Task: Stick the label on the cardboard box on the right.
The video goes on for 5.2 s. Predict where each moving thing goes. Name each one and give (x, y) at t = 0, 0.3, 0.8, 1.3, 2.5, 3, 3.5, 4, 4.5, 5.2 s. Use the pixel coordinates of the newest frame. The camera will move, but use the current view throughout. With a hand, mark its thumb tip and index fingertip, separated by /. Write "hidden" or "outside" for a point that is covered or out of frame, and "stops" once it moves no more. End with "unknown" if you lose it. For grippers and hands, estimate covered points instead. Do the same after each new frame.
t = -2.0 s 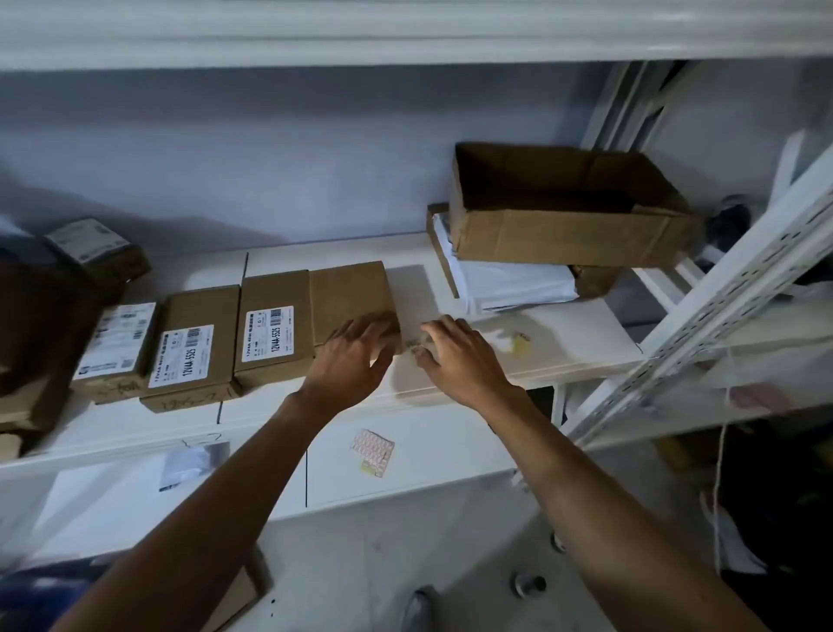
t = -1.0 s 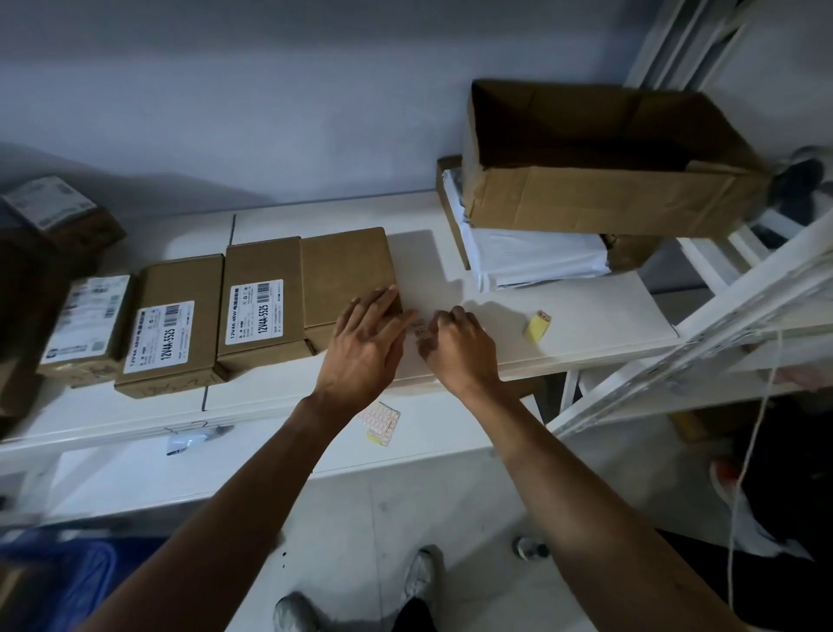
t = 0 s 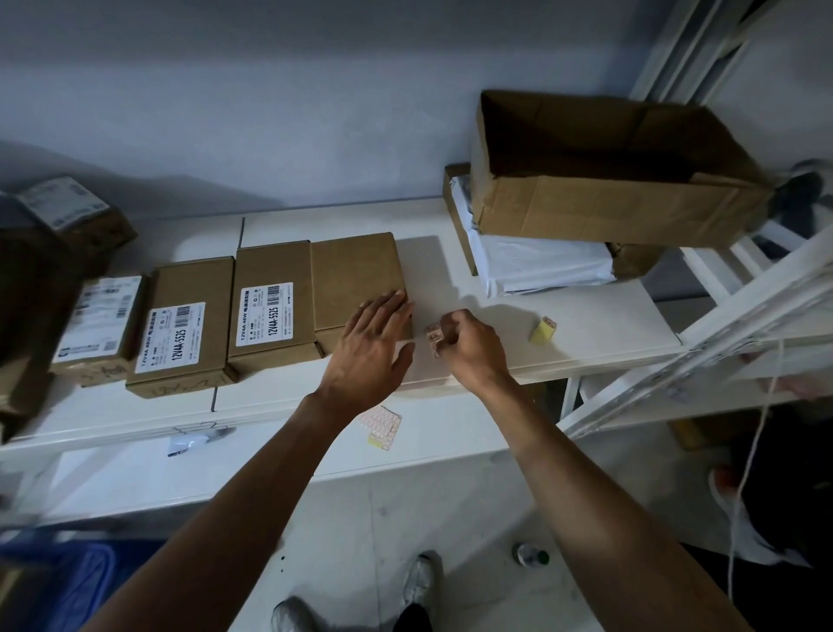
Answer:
small sticker sheet with yellow backing: (436, 337) (446, 325) (409, 289) (358, 293) (300, 343) (291, 327) (290, 314) (302, 316) (329, 319) (337, 302)
small red-and-white label: hidden hidden hidden hidden hidden (314, 298) (312, 303) (326, 301) (356, 304) (403, 303)
left hand: (410, 343)/(406, 301) (410, 334)/(407, 305) (409, 307)/(411, 309) (370, 309)/(374, 318) (318, 330)/(319, 327) (310, 322)/(310, 319) (309, 300)/(322, 300) (321, 306)/(326, 313) (345, 313)/(348, 313) (354, 309)/(357, 302)
right hand: (440, 343)/(444, 327) (447, 333)/(452, 314) (418, 306)/(420, 284) (372, 304)/(375, 302) (322, 318)/(322, 317) (328, 297)/(329, 300) (329, 297)/(328, 293) (348, 295)/(346, 293) (369, 303)/(366, 307) (417, 299)/(416, 311)

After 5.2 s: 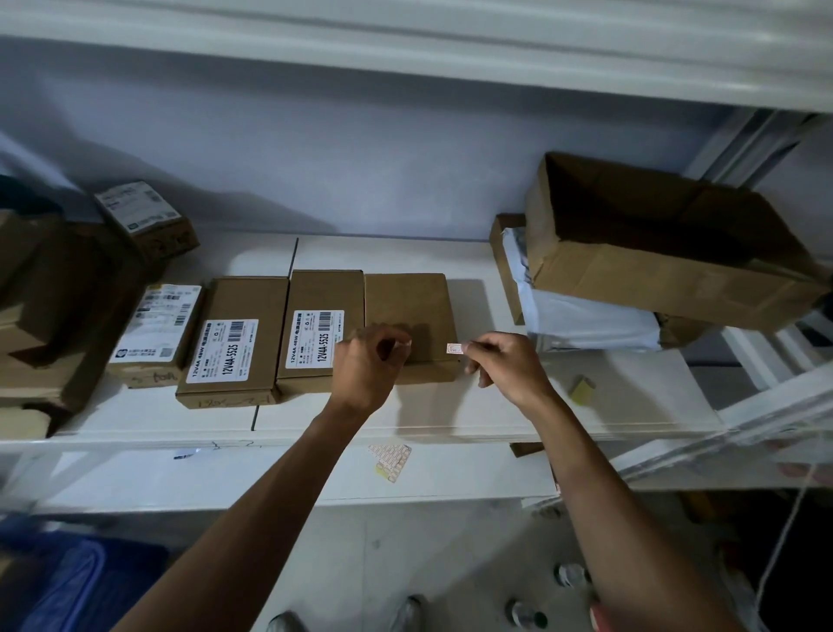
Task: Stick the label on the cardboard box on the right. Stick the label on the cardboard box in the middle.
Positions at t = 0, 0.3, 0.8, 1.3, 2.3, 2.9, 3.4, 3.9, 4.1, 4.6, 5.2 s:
small sticker sheet with yellow backing: (397, 341) (406, 335) (418, 333) (416, 332) (416, 330) (405, 334) (416, 351) (407, 335) (389, 337) (334, 347) (294, 353)
left hand: (405, 347)/(409, 341) (409, 344)/(411, 341) (436, 349)/(414, 329) (429, 345)/(411, 327) (427, 343)/(412, 326) (395, 339)/(407, 326) (413, 353)/(399, 317) (401, 346)/(403, 343) (386, 347)/(387, 344) (328, 354)/(333, 354) (291, 358)/(291, 345)
right hand: (468, 345)/(464, 357) (463, 346)/(460, 360) (457, 347)/(456, 358) (452, 346)/(454, 356) (447, 344)/(466, 357) (479, 327)/(475, 351) (427, 337)/(425, 338) (417, 324)/(420, 325) (398, 332)/(405, 329) (339, 343)/(342, 337) (301, 343)/(296, 340)

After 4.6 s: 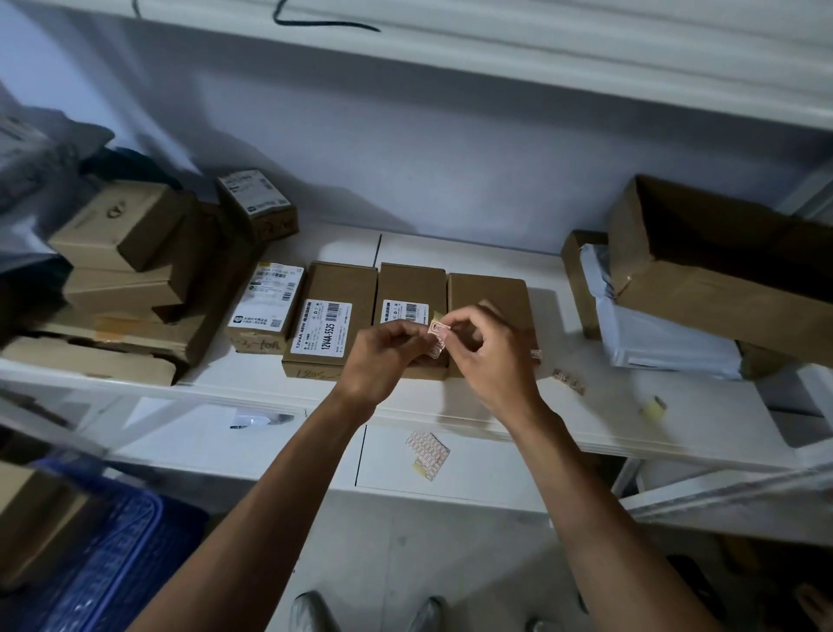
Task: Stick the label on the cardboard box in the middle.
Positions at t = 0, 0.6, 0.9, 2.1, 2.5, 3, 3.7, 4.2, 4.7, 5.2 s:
small sticker sheet with yellow backing: (437, 335) (401, 336) (399, 336) (390, 335) (368, 329) (364, 324) (364, 324) (397, 317) (403, 315) (406, 315)
small red-and-white label: hidden (400, 324) (405, 322) (411, 329) (432, 329) (439, 351) stops
left hand: (432, 341)/(435, 341) (398, 340)/(396, 329) (391, 335)/(394, 334) (381, 337)/(381, 330) (375, 342)/(367, 328) (386, 347)/(361, 327) (386, 345)/(360, 326) (425, 351)/(395, 317) (436, 351)/(399, 314) (435, 347)/(403, 314)
right hand: (443, 331)/(446, 327) (409, 327)/(406, 324) (415, 322)/(407, 318) (418, 329)/(415, 337) (440, 332)/(435, 336) (448, 349)/(445, 358) (437, 354)/(444, 369) (441, 349)/(445, 366) (444, 350)/(449, 361) (444, 349)/(452, 361)

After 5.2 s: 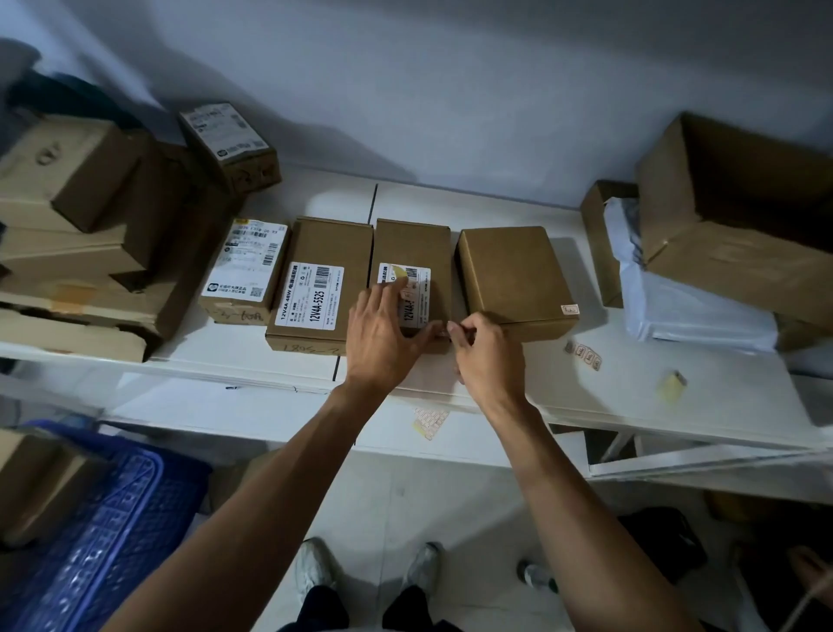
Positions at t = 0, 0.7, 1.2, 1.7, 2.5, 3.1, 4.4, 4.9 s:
small sticker sheet with yellow backing: (405, 283) (426, 291) (416, 288) (380, 293) (325, 284) (279, 286) (307, 299) (306, 298)
small red-and-white label: hidden hidden hidden hidden (338, 295) (345, 309) (350, 333) (350, 335)
left hand: (438, 320)/(401, 282) (415, 309)/(413, 274) (407, 311)/(404, 283) (373, 290)/(378, 302) (321, 295)/(327, 303) (274, 294)/(283, 288) (345, 327)/(311, 308) (346, 327)/(309, 308)
right hand: (448, 322)/(456, 335) (430, 308)/(431, 295) (424, 303)/(430, 295) (392, 299)/(399, 297) (351, 293)/(353, 297) (361, 306)/(355, 315) (366, 324)/(359, 340) (375, 320)/(368, 333)

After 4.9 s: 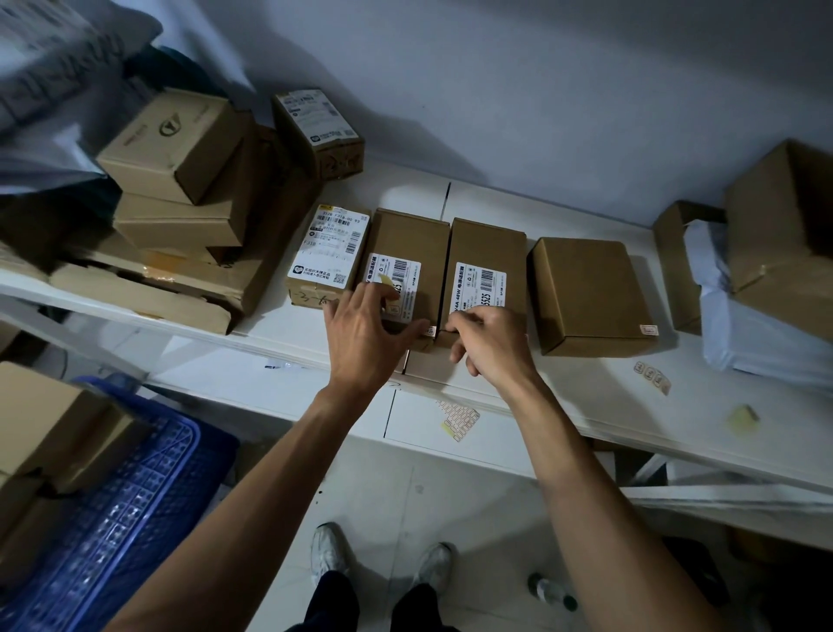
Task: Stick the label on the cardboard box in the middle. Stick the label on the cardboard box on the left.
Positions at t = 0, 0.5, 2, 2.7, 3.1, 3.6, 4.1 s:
small sticker sheet with yellow backing: (388, 289) (386, 291) (343, 263) (317, 255) (308, 262) stops
left hand: (424, 322)/(389, 300) (380, 304)/(388, 288) (334, 270)/(332, 249) (306, 261)/(302, 239) (297, 258)/(298, 240) (299, 263)/(304, 250) (302, 261)/(305, 251)
right hand: (455, 319)/(446, 331) (442, 316)/(431, 329) (355, 281)/(356, 259) (332, 272)/(334, 250) (327, 273)/(326, 258) (325, 275)/(329, 272) (325, 276)/(329, 275)

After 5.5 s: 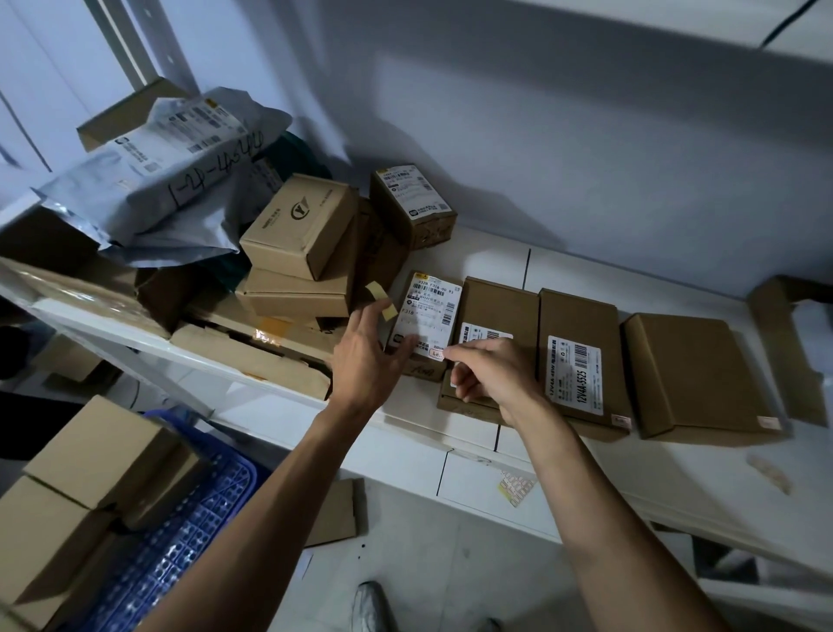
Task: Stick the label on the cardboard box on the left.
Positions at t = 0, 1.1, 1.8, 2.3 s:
small sticker sheet with yellow backing: (381, 301) (380, 307) (376, 314) (378, 317)
left hand: (416, 336)/(385, 299) (435, 347)/(383, 309) (428, 342)/(386, 321) (405, 334)/(391, 328)

